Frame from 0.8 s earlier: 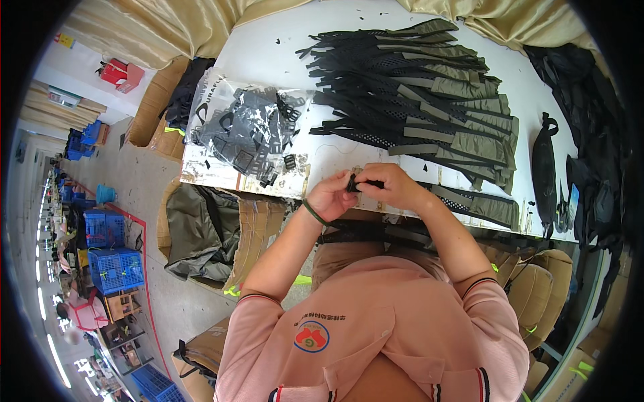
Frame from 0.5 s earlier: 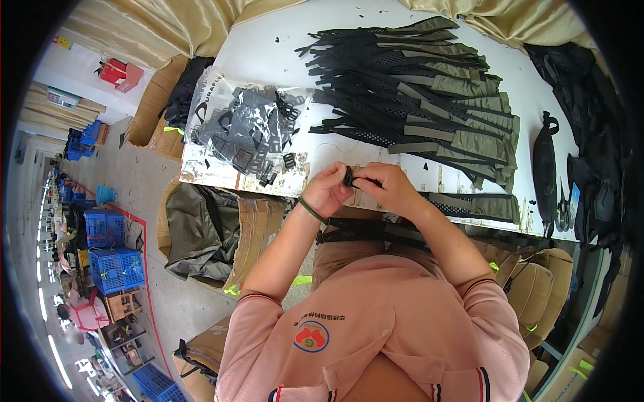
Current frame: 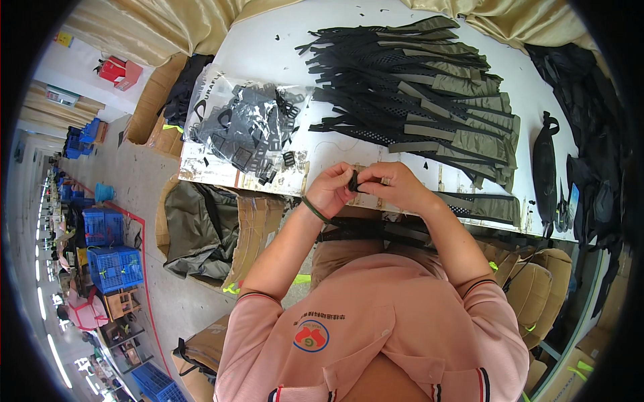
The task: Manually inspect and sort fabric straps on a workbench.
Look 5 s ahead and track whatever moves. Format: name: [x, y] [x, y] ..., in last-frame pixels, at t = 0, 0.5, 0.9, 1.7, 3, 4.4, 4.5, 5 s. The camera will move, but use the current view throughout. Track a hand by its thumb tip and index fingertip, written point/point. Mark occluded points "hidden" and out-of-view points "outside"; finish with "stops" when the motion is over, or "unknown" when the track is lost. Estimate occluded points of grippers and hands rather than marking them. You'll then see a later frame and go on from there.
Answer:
olive and black mesh strap: [443, 203] [441, 203] [442, 203] [436, 193] [421, 214] hidden hidden hidden
olive and black mesh strap: hidden hidden hidden hidden [428, 142] [432, 192] stops
black plastic buckle: [353, 182] [352, 180] [353, 172] [368, 178] [324, 218] hidden hidden hidden
left hand: [348, 167]/[353, 173] [348, 167]/[351, 171] [347, 167]/[349, 168] [362, 180]/[362, 175] [331, 220]/[326, 209] [341, 180]/[338, 176] [336, 182]/[333, 177] [297, 163]/[284, 153]
right hand: [365, 188]/[361, 183] [364, 186]/[361, 183] [362, 188]/[360, 179] [368, 189]/[378, 178] [422, 142]/[424, 125] [359, 188]/[357, 178] [360, 190]/[358, 182] [352, 183]/[352, 178]

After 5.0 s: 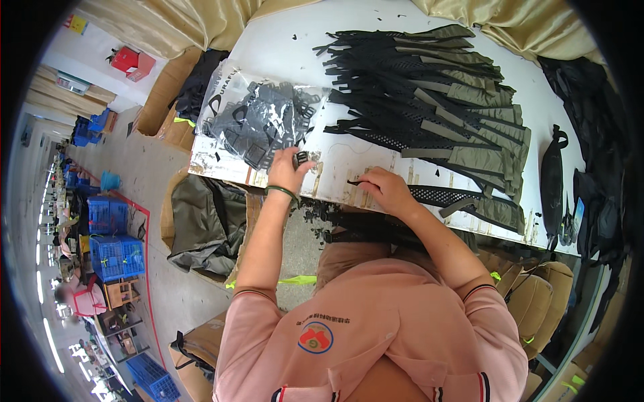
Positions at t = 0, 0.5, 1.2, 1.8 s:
olive and black mesh strap: [441, 197] [450, 201] [458, 201] [458, 205]
black plastic buckle: [301, 158] [333, 159] [370, 184] [372, 188]
left hand: [309, 163]/[297, 153] [325, 161]/[328, 157] [362, 173]/[368, 178] [364, 177]/[371, 181]
right hand: [364, 186]/[364, 181] [371, 180]/[368, 176] [383, 193]/[377, 188] [382, 196]/[380, 190]

